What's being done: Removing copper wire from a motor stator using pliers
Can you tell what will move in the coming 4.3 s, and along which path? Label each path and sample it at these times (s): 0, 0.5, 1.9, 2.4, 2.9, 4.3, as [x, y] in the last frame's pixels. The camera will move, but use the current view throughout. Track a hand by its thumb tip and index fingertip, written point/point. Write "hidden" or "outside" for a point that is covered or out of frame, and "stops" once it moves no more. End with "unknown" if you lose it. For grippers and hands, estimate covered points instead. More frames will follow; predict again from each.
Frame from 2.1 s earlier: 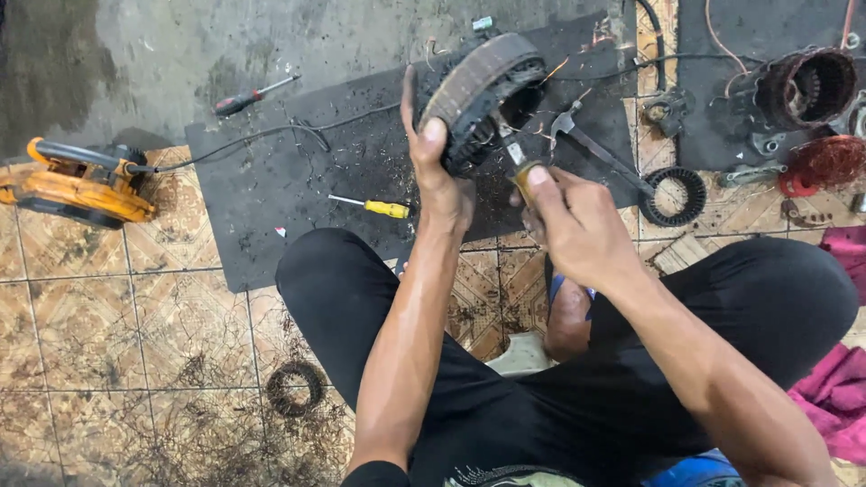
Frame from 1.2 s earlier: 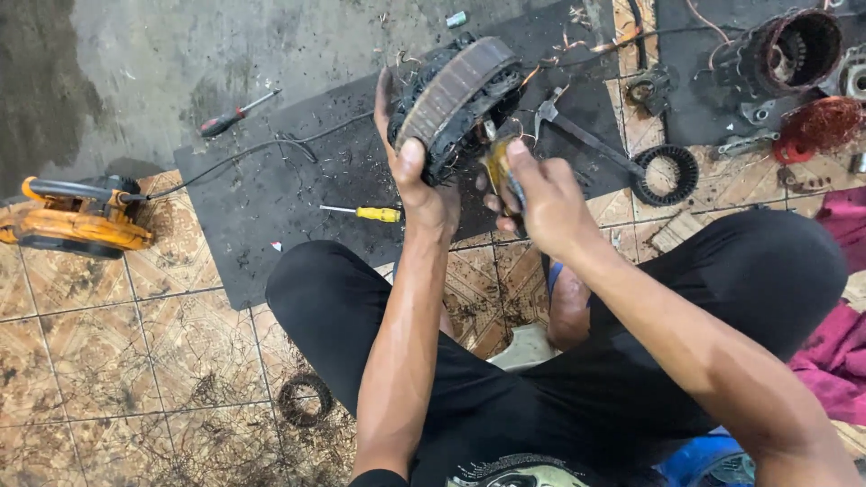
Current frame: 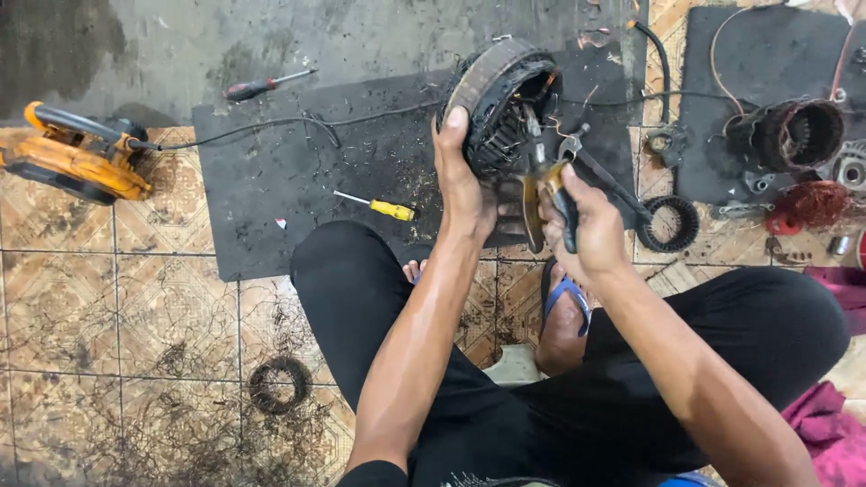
round motor stator with copper windings: [501, 103] [513, 103] [466, 95] [527, 119] [603, 140] [524, 152]
pliers with yellow and black handles: [543, 173] [538, 174] [576, 210] [647, 141] [687, 152] [664, 172]
left hand: [463, 107]/[458, 85] [473, 128]/[450, 85] [424, 118]/[403, 96] [573, 177]/[417, 116] [608, 220]/[595, 138] [459, 151]/[498, 132]
right hand: [568, 158]/[552, 198] [547, 182]/[522, 196] [589, 215]/[565, 243] [597, 188]/[602, 179] [615, 161]/[647, 183] [698, 173]/[657, 176]

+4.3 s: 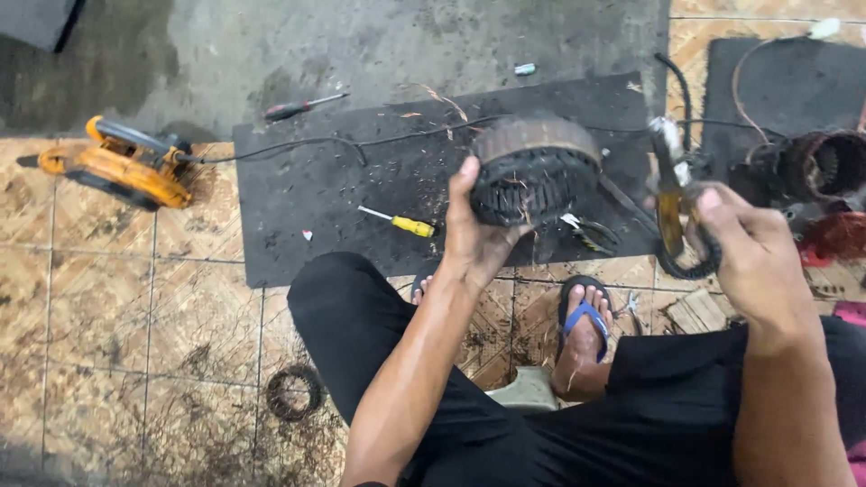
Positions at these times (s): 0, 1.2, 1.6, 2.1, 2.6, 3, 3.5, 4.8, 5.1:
round motor stator with copper windings: [533, 169] [485, 141] [476, 140] [490, 154] [537, 166] [506, 155] [492, 143] [552, 157] [549, 153]
pliers with yellow and black handles: [673, 193] [571, 256] [685, 234] [583, 262] [563, 225] [600, 236] [811, 270] [553, 257] [555, 255]
left hand: [469, 166]/[510, 149] [419, 153]/[464, 131] [421, 151]/[456, 129] [442, 154]/[477, 144] [498, 148]/[511, 161] [458, 156]/[488, 142] [427, 188]/[470, 136] [478, 189]/[502, 157] [468, 169]/[506, 139]
right hand: [706, 197]/[666, 198] [573, 277]/[582, 284] [709, 283]/[722, 260] [602, 267]/[597, 305] [563, 198]/[574, 243] [620, 231]/[600, 258] [810, 301]/[795, 271] [590, 240]/[597, 294] [592, 244]/[590, 305]

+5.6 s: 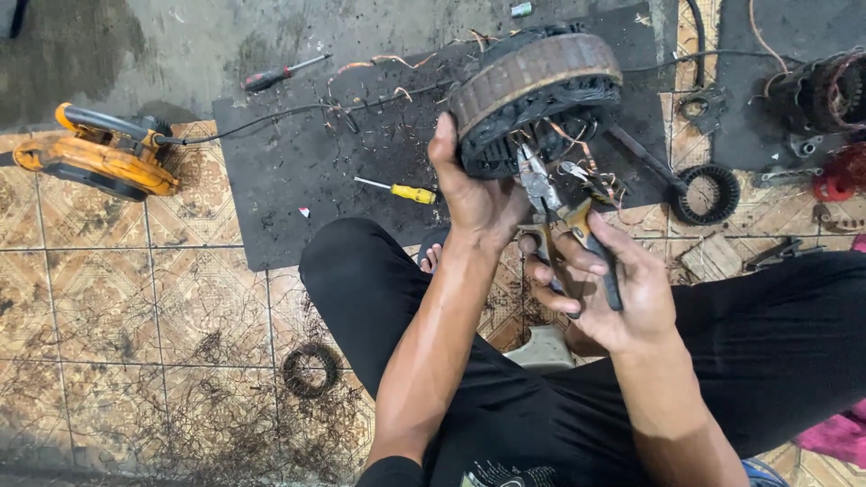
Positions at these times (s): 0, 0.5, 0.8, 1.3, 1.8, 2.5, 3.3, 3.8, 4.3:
round motor stator with copper windings: [534, 100] [536, 83] [554, 91] [535, 93] [574, 109] [571, 108] [567, 118] [526, 93] [543, 123]
pliers with yellow and black handles: [558, 219] [566, 208] [563, 174] [544, 170] [559, 189] [556, 184] [554, 194] [564, 229] hidden
left hand: [435, 122]/[485, 97] [467, 108]/[506, 91] [515, 133]/[498, 65] [456, 107]/[504, 79] [496, 107]/[537, 102] [503, 110]/[538, 103] [497, 118]/[531, 105] [434, 104]/[488, 73] [414, 130]/[506, 97]
right hand: [603, 211]/[585, 234] [558, 233]/[569, 277] [551, 203]/[551, 208] [553, 187]/[552, 220] [580, 185]/[568, 221] [569, 195]/[556, 218] [579, 179]/[560, 207] [581, 271]/[576, 254] [746, 313]/[705, 235]

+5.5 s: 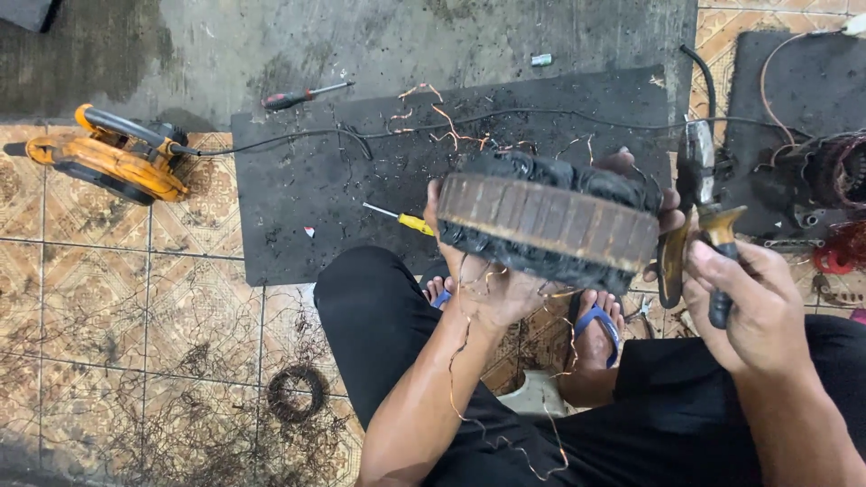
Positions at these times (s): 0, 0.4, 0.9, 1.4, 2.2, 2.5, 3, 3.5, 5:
round motor stator with copper windings: [548, 223] [568, 231] [639, 225] [651, 206] [623, 235] [620, 241] [625, 248] [635, 247] [683, 240]
pliers with yellow and black handles: [702, 216] [715, 215] [812, 223] [822, 210] [823, 272] [829, 274] [828, 292] [835, 283] [833, 253]
left hand: [433, 191]/[536, 173] [436, 210]/[567, 163] [526, 238]/[581, 179] [528, 198]/[618, 192] [523, 224]/[536, 204] [507, 208]/[554, 203] [512, 206]/[606, 211] [512, 212]/[602, 218] [551, 237]/[610, 221]
right hand: [695, 278]/[701, 248] [699, 271]/[693, 262] [715, 264]/[754, 279] [725, 244]/[760, 255] [683, 311]/[748, 293] [691, 315]/[759, 283] [693, 322]/[764, 312] [703, 317]/[778, 346] [774, 301]/[796, 282]

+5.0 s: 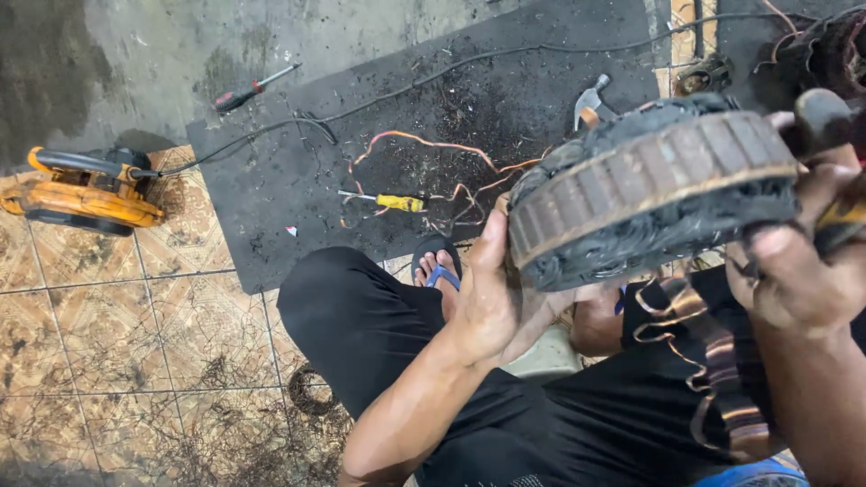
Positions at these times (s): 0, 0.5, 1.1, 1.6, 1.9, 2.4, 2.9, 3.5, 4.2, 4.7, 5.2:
round motor stator with copper windings: [649, 189] [586, 176] [509, 133] [504, 149] [493, 163] [458, 146] [427, 149] [491, 121] [514, 129] [541, 143] [545, 151]
pliers with yellow and black handles: [832, 176] [785, 134] [719, 384] [564, 383] [606, 411] [663, 356] [683, 323] [829, 356] [821, 372] [837, 302] [813, 145]
left hand: [498, 214]/[564, 183] [468, 185]/[542, 159] [432, 168]/[486, 125] [391, 171]/[473, 123] [368, 178]/[465, 126] [384, 156]/[544, 106] [292, 220]/[515, 89] [394, 148]/[466, 95] [423, 142]/[500, 100] [424, 169]/[501, 120] [434, 176]/[504, 139]
right hand: [765, 242]/[788, 217] [713, 199]/[744, 223] [728, 393]/[695, 370] [607, 419]/[580, 390] [641, 434]/[609, 399] [704, 395]/[660, 357] [729, 350]/[695, 358] [818, 370]/[854, 302] [712, 368]/[774, 400] [784, 301]/[861, 250] outside/[849, 76]

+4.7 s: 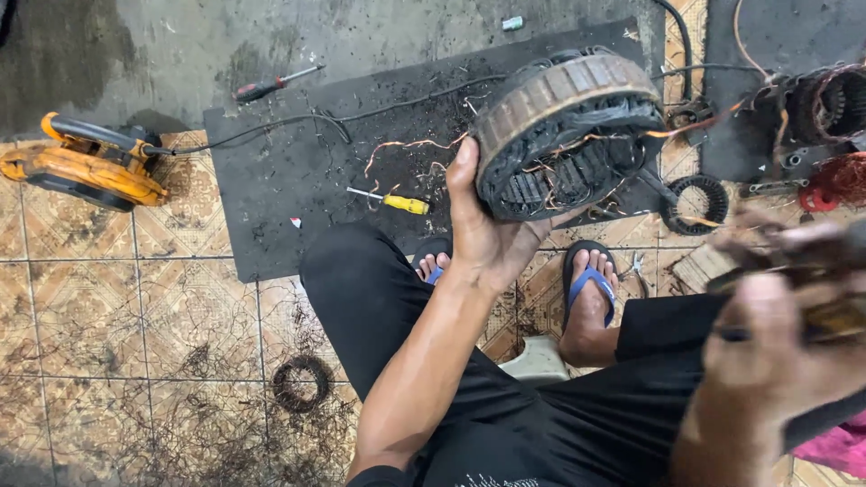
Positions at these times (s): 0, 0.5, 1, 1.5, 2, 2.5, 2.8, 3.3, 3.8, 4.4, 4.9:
round motor stator with copper windings: [568, 135] [571, 143] [561, 137] [549, 163] [517, 117] [519, 117] [549, 128] [571, 136] [557, 131] [517, 111] [510, 111]
pliers with yellow and black handles: [805, 284] [781, 166] [772, 202] [790, 204] [796, 163] [613, 273] [584, 262] [585, 255] [575, 251] [546, 207] [571, 204]
left hand: [466, 148]/[533, 116] [472, 156]/[533, 133] [461, 177]/[522, 131] [443, 204]/[514, 149] [457, 147]/[495, 116] [445, 152]/[493, 114] [485, 174]/[513, 119] [524, 174]/[521, 91] [504, 167]/[515, 87] [444, 136]/[485, 110] [417, 135]/[471, 105]
right hand: [761, 287]/[823, 238] [825, 142]/[808, 113] [821, 200]/[806, 159] [810, 240]/[814, 140] [818, 160]/[812, 118] [669, 288]/[636, 311] [629, 256]/[606, 282] [628, 236]/[603, 256] [610, 224]/[595, 252] [548, 234]/[557, 250] [598, 198]/[580, 243]

